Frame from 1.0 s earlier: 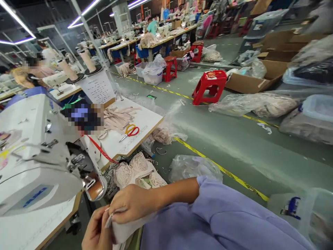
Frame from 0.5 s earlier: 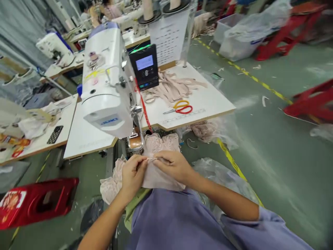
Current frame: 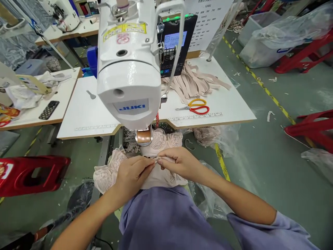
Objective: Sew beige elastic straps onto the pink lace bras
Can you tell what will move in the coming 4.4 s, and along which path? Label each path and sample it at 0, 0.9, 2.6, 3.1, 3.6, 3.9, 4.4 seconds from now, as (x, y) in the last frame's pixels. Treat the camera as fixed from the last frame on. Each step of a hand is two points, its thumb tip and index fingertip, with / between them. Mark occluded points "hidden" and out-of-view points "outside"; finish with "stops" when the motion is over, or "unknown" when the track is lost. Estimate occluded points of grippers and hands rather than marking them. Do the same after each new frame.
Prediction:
pink lace bra: (160, 177) (152, 155) (161, 146) (161, 147) (157, 147) (153, 150) (132, 175)
left hand: (153, 165)/(156, 163) (139, 147)/(143, 141) (140, 144)/(143, 141) (137, 145)/(142, 139) (134, 143)/(134, 140) (139, 145)/(140, 146) (123, 158)/(124, 167)
right hand: (158, 161)/(159, 167) (149, 138)/(151, 143) (150, 128)/(150, 132) (149, 129)/(149, 130) unknown

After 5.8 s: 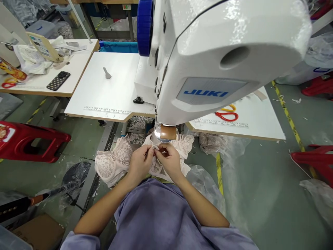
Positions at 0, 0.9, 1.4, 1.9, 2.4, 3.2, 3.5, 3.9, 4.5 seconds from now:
pink lace bra: (160, 167) (172, 168) (164, 168) (159, 166) (158, 166) (169, 164) (172, 163) (181, 149) (180, 143)
red and yellow scissors: (225, 113) (223, 120) (176, 162) (177, 168) (171, 165) (229, 112) stops
left hand: (152, 149)/(155, 152) (158, 147)/(159, 154) (158, 149)/(162, 155) (154, 146)/(153, 155) (154, 146)/(154, 154) (150, 144)/(151, 146) (174, 159)/(167, 164) (166, 141)/(168, 137) (164, 135)/(165, 130)
right hand: (155, 150)/(157, 149) (223, 123)/(221, 116) (177, 169)/(174, 157) (179, 176)/(177, 161) (171, 168)/(168, 157) (202, 131)/(201, 126) (172, 177)/(161, 154) (177, 123)/(179, 122) (172, 115)/(173, 115)

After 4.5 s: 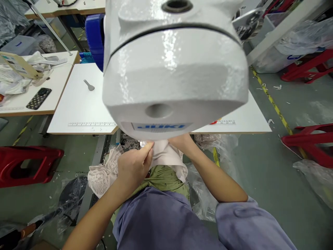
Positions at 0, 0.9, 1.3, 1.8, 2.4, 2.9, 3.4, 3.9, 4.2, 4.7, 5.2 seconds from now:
pink lace bra: (168, 156) (161, 156) (162, 156) (165, 156) (162, 160) (158, 189) (166, 199) (143, 165) (171, 182) (169, 188) (159, 185)
left hand: (149, 150)/(151, 143) (144, 150)/(145, 144) (143, 151)/(145, 145) (146, 150)/(148, 144) (143, 151)/(147, 146) (155, 179)/(154, 175) (160, 209)/(162, 216) (112, 146)/(115, 149) (153, 159)/(149, 145) (164, 170)/(159, 175) (157, 168)/(153, 172)
right hand: (156, 127)/(157, 126) (156, 127)/(156, 129) (156, 129)/(158, 130) (160, 127)/(160, 128) (162, 132)/(161, 133) (167, 196)/(163, 201) (173, 176)/(165, 170) (186, 190)/(183, 189) (181, 179)/(177, 179) (201, 96)/(202, 94) (188, 118)/(191, 117)

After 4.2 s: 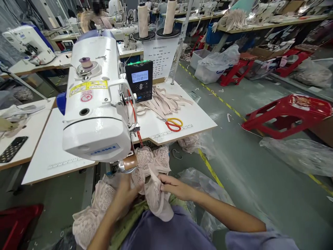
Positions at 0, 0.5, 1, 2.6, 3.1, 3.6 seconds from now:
pink lace bra: (155, 194) (155, 201) (144, 201) (145, 191) (137, 191) (135, 188)
beige elastic strap: hidden hidden (156, 136) (140, 161) hidden hidden
left hand: (137, 178)/(133, 166) (146, 185)/(145, 192) (139, 185)/(137, 190) (137, 187)/(138, 179) (128, 175)/(133, 165) (126, 178)/(134, 170)
right hand: (160, 188)/(160, 189) (163, 115)/(163, 113) (155, 135)/(158, 133) (138, 166)/(137, 169) unknown

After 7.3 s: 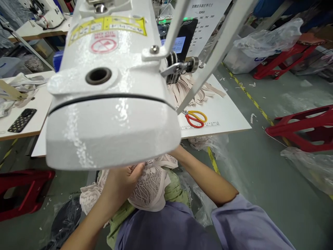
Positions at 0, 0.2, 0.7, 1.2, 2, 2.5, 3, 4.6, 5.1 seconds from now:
pink lace bra: (150, 186) (150, 186) (150, 176) (150, 177) (155, 191) (172, 186) (173, 195) stops
beige elastic strap: hidden hidden hidden hidden (155, 133) (179, 109) stops
small metal tool on red ribbon: hidden hidden hidden hidden hidden hidden hidden (202, 167) (147, 183)
left hand: (142, 163)/(145, 163) (143, 162)/(146, 162) (132, 167)/(135, 161) (132, 167)/(131, 160) (147, 176)/(137, 191) (160, 182)/(162, 178) (155, 206)/(169, 204) (137, 170)/(137, 178) (135, 177)/(137, 182)

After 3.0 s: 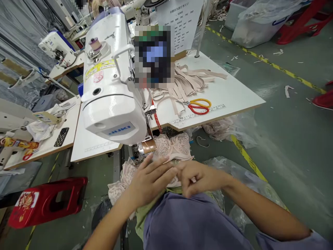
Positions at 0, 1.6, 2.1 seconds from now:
small metal tool on red ribbon: hidden (205, 149) (152, 163)
left hand: (162, 181)/(172, 177) (144, 156)/(145, 161) (143, 160)/(144, 163)
right hand: (188, 197)/(189, 197) (200, 156)/(196, 152) (153, 159)/(153, 172)

